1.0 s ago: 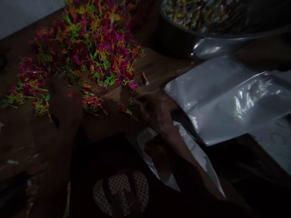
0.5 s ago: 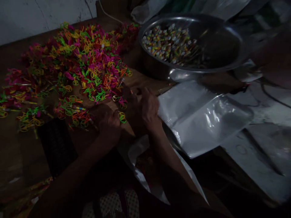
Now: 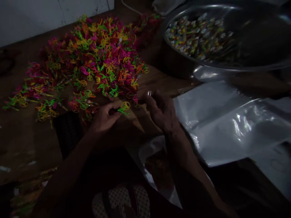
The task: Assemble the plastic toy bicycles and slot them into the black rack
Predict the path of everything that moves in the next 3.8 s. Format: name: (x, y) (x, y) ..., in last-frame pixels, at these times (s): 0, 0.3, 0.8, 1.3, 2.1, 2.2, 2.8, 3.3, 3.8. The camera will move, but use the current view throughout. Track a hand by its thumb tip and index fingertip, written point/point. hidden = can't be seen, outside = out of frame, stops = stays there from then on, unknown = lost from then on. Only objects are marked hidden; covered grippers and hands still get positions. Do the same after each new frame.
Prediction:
green toy bicycle with yellow and red wheels: (123, 109) (119, 111) (119, 112) (111, 107) (117, 114) (117, 114) (124, 119) (103, 107) hidden
orange candy stick with white cap: (151, 95) (144, 101) (133, 110) (129, 112) (125, 116) (124, 118) (131, 123) (110, 111) hidden
left hand: (119, 113)/(121, 110) (115, 113)/(119, 112) (120, 115)/(118, 113) (114, 110)/(113, 113) (118, 116)/(119, 118) (117, 116)/(119, 119) (125, 121)/(126, 120) (100, 108)/(98, 109) (103, 108)/(104, 106)
right hand: (143, 96)/(142, 102) (122, 108)/(122, 114) (119, 111)/(116, 99) (132, 107)/(129, 106) (126, 117)/(122, 116) (124, 120)/(121, 120) (132, 124)/(127, 128) (129, 111)/(126, 106) (107, 98)/(104, 95)

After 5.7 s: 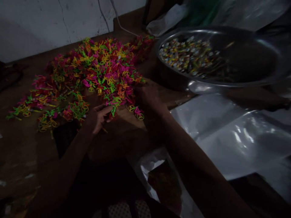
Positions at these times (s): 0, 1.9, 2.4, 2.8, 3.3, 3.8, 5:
green toy bicycle with red wheel: (114, 106) hidden (121, 134) (125, 140) (98, 124) hidden hidden
yellow-green candy stick with white cap: hidden (128, 129) (131, 133) (134, 140) (109, 125) hidden hidden
right hand: (133, 93)/(130, 91) (124, 133)/(121, 131) (128, 135)/(125, 137) (130, 143)/(129, 147) (119, 131)/(119, 121) (139, 107)/(135, 104) (135, 78)/(135, 78)

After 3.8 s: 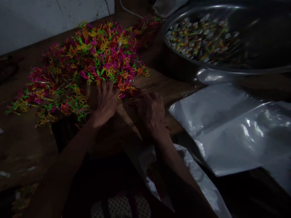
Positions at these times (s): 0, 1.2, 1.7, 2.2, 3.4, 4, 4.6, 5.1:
pink, yellow and green toy bicycle: hidden (107, 99) (105, 100) (105, 97) (108, 119) (114, 131) (90, 114) hidden
yellow candy stick with white cap: hidden hidden hidden hidden (116, 118) (123, 132) (100, 116) hidden
orange and red toy bicycle: hidden hidden hidden hidden (125, 103) (125, 103) (122, 101) (119, 100)
left hand: (114, 98)/(119, 92) (111, 96)/(109, 97) (107, 98)/(105, 97) (108, 96)/(107, 98) (111, 117)/(112, 118) (119, 131)/(116, 127) (91, 113)/(88, 113) (125, 105)/(120, 102)
right hand: (139, 100)/(135, 97) (136, 68)/(136, 68) (119, 82)/(120, 85) (125, 74)/(127, 76) (115, 117)/(113, 116) (119, 134)/(118, 138) (117, 108)/(112, 102) (120, 79)/(120, 78)

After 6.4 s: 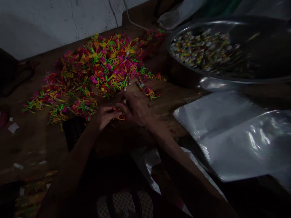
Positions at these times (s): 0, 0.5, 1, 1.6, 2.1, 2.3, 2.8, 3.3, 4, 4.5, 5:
orange and red toy bicycle: (118, 113) (117, 113) (121, 116) (124, 118) (117, 116) (103, 113) (102, 119) hidden hidden hidden hidden
multicolored candy stick with white cap: (125, 102) (128, 115) (129, 116) (132, 120) (126, 118) (113, 114) hidden hidden hidden hidden hidden
green and pink toy bicycle with yellow wheel: hidden hidden hidden hidden hidden hidden hidden (114, 88) (121, 83) (123, 89) (121, 98)
green and yellow toy bicycle: hidden hidden hidden hidden hidden hidden hidden hidden (129, 80) (128, 86) (126, 91)
clear candy stick with white cap: hidden hidden hidden hidden hidden hidden hidden (132, 80) (144, 80) (141, 87) (141, 92)
left hand: (124, 112)/(123, 111) (117, 115)/(117, 116) (122, 117)/(123, 117) (127, 121)/(126, 120) (123, 117)/(121, 118) (105, 112)/(103, 116) (114, 83)/(113, 80) (111, 88)/(112, 87) (122, 92)/(120, 82) (125, 96)/(123, 92) (122, 97)/(118, 98)
right hand: (116, 103)/(116, 99) (122, 116)/(124, 113) (129, 116)/(124, 115) (128, 120)/(130, 122) (127, 117)/(125, 116) (131, 88)/(129, 88) unknown

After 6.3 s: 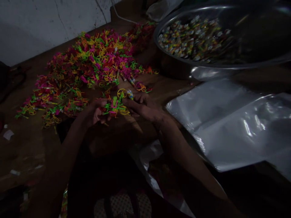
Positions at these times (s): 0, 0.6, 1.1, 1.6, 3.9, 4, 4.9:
green and pink toy bicycle with yellow wheel: (114, 107) (117, 106) (113, 101) (113, 101) (119, 116) (115, 116) (108, 117)
green and yellow toy bicycle: (122, 101) (122, 102) (119, 94) (120, 92) (135, 111) (133, 111) (118, 110)
clear candy stick with white cap: (130, 95) (129, 96) (130, 94) (128, 94) (144, 119) (141, 119) (123, 118)
left hand: (109, 102)/(111, 104) (118, 108)/(119, 101) (113, 100)/(113, 98) (112, 98)/(113, 99) (116, 118)/(117, 115) (113, 119)/(114, 117) (112, 111)/(107, 116)
right hand: (115, 102)/(133, 109) (116, 100)/(129, 108) (117, 96)/(121, 103) (113, 98)/(118, 102) (120, 123)/(117, 125) unknown

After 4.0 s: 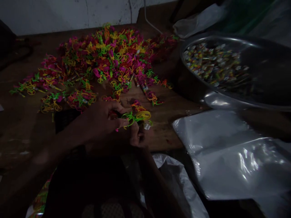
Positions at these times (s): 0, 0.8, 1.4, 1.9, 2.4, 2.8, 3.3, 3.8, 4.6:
green and pink toy bicycle with yellow wheel: (127, 119) (116, 117) (116, 110) (115, 98) (118, 97) (129, 96) (116, 103) (113, 110) (116, 117)
green and yellow toy bicycle: (140, 117) (128, 112) (124, 111) (128, 115) (126, 119) (126, 119) (126, 119) (126, 119) hidden
clear candy stick with white cap: (147, 127) (132, 122) (129, 106) (133, 118) (135, 116) (136, 114) (132, 115) (126, 115) (125, 122)
left hand: (125, 121)/(126, 119) (124, 111)/(116, 116) (117, 112)/(117, 106) (114, 95)/(116, 93) (120, 101)/(115, 97) (124, 96)/(123, 93) (115, 101)/(116, 104) (112, 108)/(113, 110) (114, 114)/(115, 119)

